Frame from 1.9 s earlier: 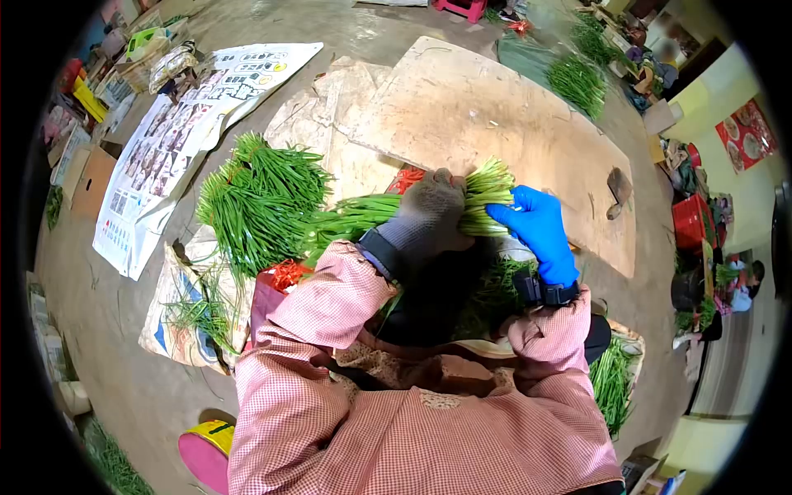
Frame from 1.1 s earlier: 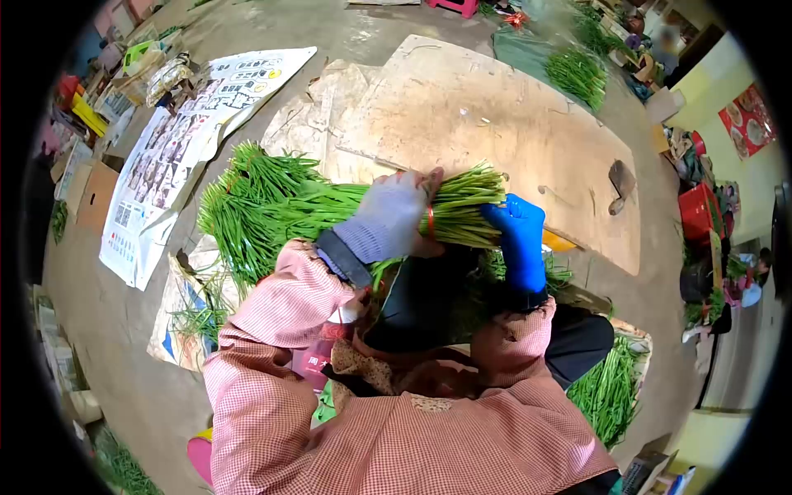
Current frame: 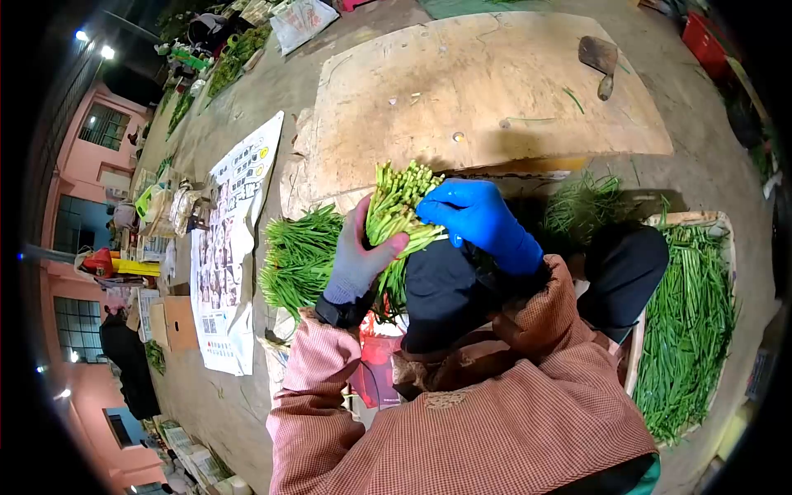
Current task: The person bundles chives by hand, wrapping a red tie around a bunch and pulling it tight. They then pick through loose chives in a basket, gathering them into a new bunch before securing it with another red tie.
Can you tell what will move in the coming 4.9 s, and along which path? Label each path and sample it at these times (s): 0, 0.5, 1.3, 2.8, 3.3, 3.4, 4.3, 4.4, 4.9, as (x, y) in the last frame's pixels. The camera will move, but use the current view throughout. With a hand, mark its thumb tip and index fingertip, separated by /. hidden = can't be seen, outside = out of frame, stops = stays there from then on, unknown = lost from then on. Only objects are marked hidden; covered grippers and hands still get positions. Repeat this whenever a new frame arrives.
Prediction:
tied bunch of chives: (396, 229) (403, 226) (404, 231) (407, 232) (436, 212) (443, 212) (395, 182) (391, 179) (384, 259)
red plastic tie: hidden hidden (384, 246) (390, 244) (427, 217) (434, 214) (354, 238) (339, 238) (304, 238)
left hand: (404, 235)/(379, 194) (394, 213)/(395, 193) (390, 255)/(363, 214) (391, 251)/(343, 198) (436, 219)/(402, 166) (447, 214)/(410, 164) (315, 256)/(253, 217) (310, 268)/(240, 229) (330, 292)/(323, 280)
right hand: (427, 207)/(428, 211) (427, 210)/(440, 203) (499, 157)/(506, 172) (411, 231)/(408, 240) (439, 236)/(437, 243) (437, 234)/(436, 243) (367, 246)/(356, 221) (376, 252)/(371, 240) (337, 273)/(333, 251)

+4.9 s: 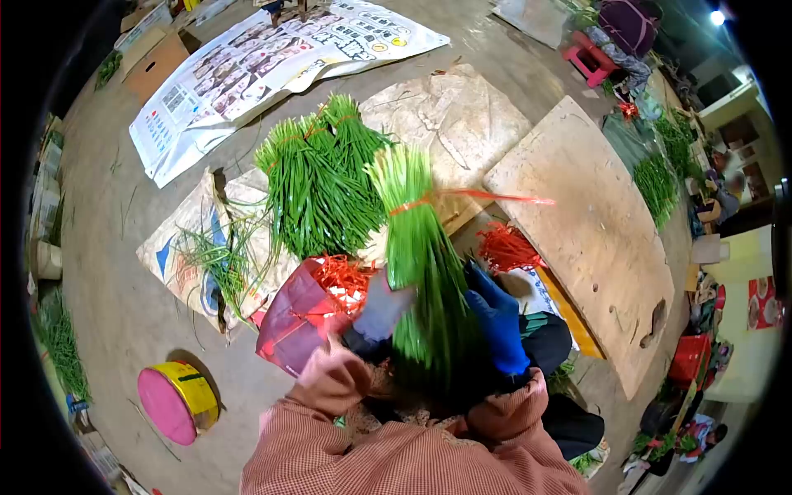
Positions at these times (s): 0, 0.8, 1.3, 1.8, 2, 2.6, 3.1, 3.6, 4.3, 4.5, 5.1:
tied bunch of chives: (418, 260) (363, 167) stops
red plastic tie: (433, 197) (361, 120) (361, 120) hidden hidden hidden hidden hidden hidden hidden hidden
red plastic tie: hidden hidden hidden hidden hidden (498, 279) (494, 313) (650, 378) (607, 265) stops
left hand: (417, 283)/(416, 259) (411, 209)/(399, 201) (432, 287)/(429, 265) (485, 284)/(486, 264) (509, 261)/(508, 236) (523, 274)/(517, 279) (495, 353)/(489, 348) (681, 377)/(683, 357) (613, 207)/(605, 194) (624, 184)/(615, 171) (671, 251)/(670, 241)
right hand: (468, 293)/(475, 264) (488, 301)/(483, 285) (498, 315)/(495, 302) (508, 358)/(503, 359) (520, 366)/(514, 364) (529, 381)/(523, 378) (535, 390)/(529, 389) (565, 418)/(557, 414) (541, 492)/(544, 492) (543, 482)/(552, 483) (531, 459)/(538, 458)

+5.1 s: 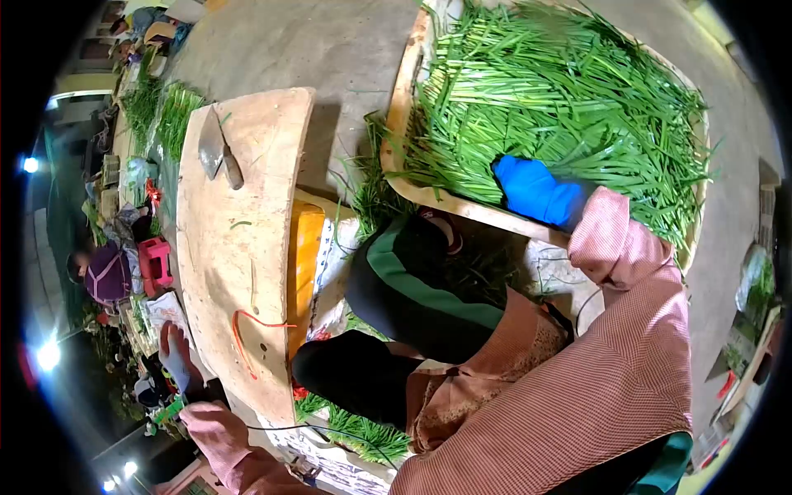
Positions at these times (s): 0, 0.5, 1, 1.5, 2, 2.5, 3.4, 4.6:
few loose chive stalks: hidden hidden (358, 105) (300, 197) (369, 200) (374, 152) (261, 235) (247, 312)
left hand: (171, 328)/(168, 319) (344, 126)/(357, 140) (323, 85)/(345, 78) (283, 226)/(298, 218) (357, 218)/(356, 209) (364, 188)/(355, 160) (239, 270)/(247, 252) (235, 355)/(239, 345)
right hand: (506, 183)/(500, 166) (506, 189)/(497, 166) (506, 195)/(497, 171) (473, 170)/(464, 141) (380, 172)/(390, 171) (359, 160)/(367, 165) (206, 266)/(224, 258) (238, 295)/(241, 273)

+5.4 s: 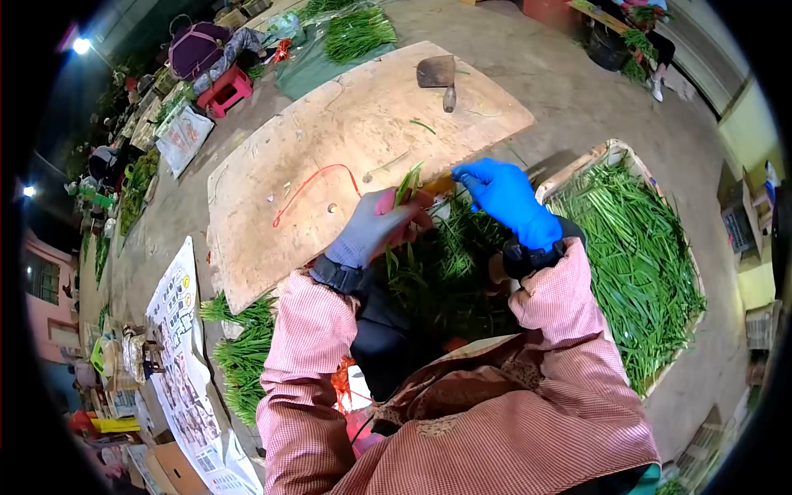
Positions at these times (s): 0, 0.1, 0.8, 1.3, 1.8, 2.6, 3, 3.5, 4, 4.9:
few loose chive stalks: (401, 204) (411, 204) (449, 210) (304, 117) (317, 179) (315, 170) stops
large untied bunch of chives: hidden hidden hidden hidden hidden (577, 242) (570, 242) (578, 241) (607, 244) (586, 243)
left hand: (418, 200)/(430, 197) (423, 206)/(433, 205) (424, 227)/(431, 211) (308, 219)/(296, 197) (306, 228)/(293, 205) (475, 167)/(488, 137) (537, 196)/(545, 172) (555, 209)/(553, 187) (576, 187)/(567, 189) (572, 213)/(568, 212)
right hand: (462, 179)/(460, 174) (438, 189)/(435, 183) (440, 171)/(426, 180) (285, 162)/(283, 150) (305, 216)/(307, 197) (575, 257)/(581, 238) (569, 252)/(575, 245) (579, 255)/(581, 248) (608, 257)/(609, 250) (601, 264)/(604, 252)

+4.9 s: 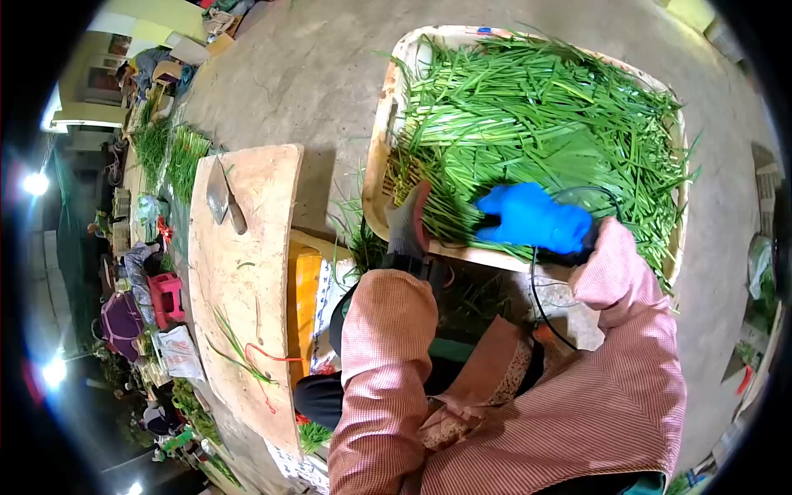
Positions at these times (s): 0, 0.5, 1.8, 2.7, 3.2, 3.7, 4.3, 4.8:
large untied bunch of chives: (458, 204) (436, 201) (565, 144) (215, 369) (239, 413) (295, 463) (307, 473) (319, 465)
left hand: (419, 184)/(420, 179) (419, 184)/(407, 175) (427, 191)/(423, 175) (142, 337)/(139, 280) (189, 411)/(182, 396) (265, 473)/(270, 471) (283, 487)/(281, 484) (292, 485)/(286, 479)
right hand: (486, 226)/(483, 201) (412, 179)/(402, 153) (573, 107)/(568, 55) (227, 438)/(156, 340) (251, 360)/(235, 318) (313, 300)/(311, 300) (298, 425)/(279, 394) (334, 316)/(348, 306)

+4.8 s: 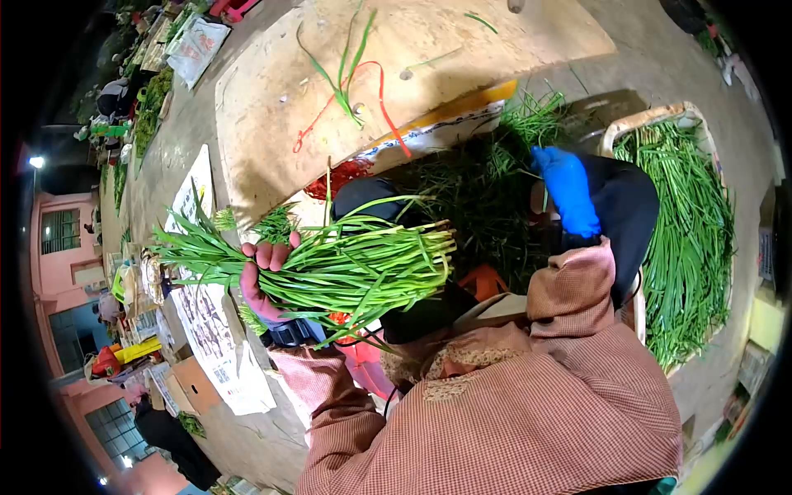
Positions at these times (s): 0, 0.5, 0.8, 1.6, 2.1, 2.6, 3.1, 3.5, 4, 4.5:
large untied bunch of chives: (322, 266) (338, 294) (327, 281) (332, 281) (336, 283) (335, 285) (338, 285) (338, 285) (331, 257) (334, 246)
left hand: (247, 263)/(249, 248) (292, 304)/(291, 276) (271, 297)/(268, 273) (273, 292)/(281, 273) (277, 296)/(280, 273) (279, 301)/(280, 274) (287, 300)/(289, 270) (285, 296)/(286, 269) (273, 267)/(265, 247) (278, 252)/(271, 233)
right hand: (523, 149)/(528, 157) (439, 226)/(429, 198) (535, 171)/(529, 170) (434, 189)/(441, 189) (423, 242)/(425, 223) (492, 207)/(499, 203) (436, 229)/(443, 231) (482, 210)/(477, 203) (443, 222)/(440, 213) (440, 219)/(442, 207)

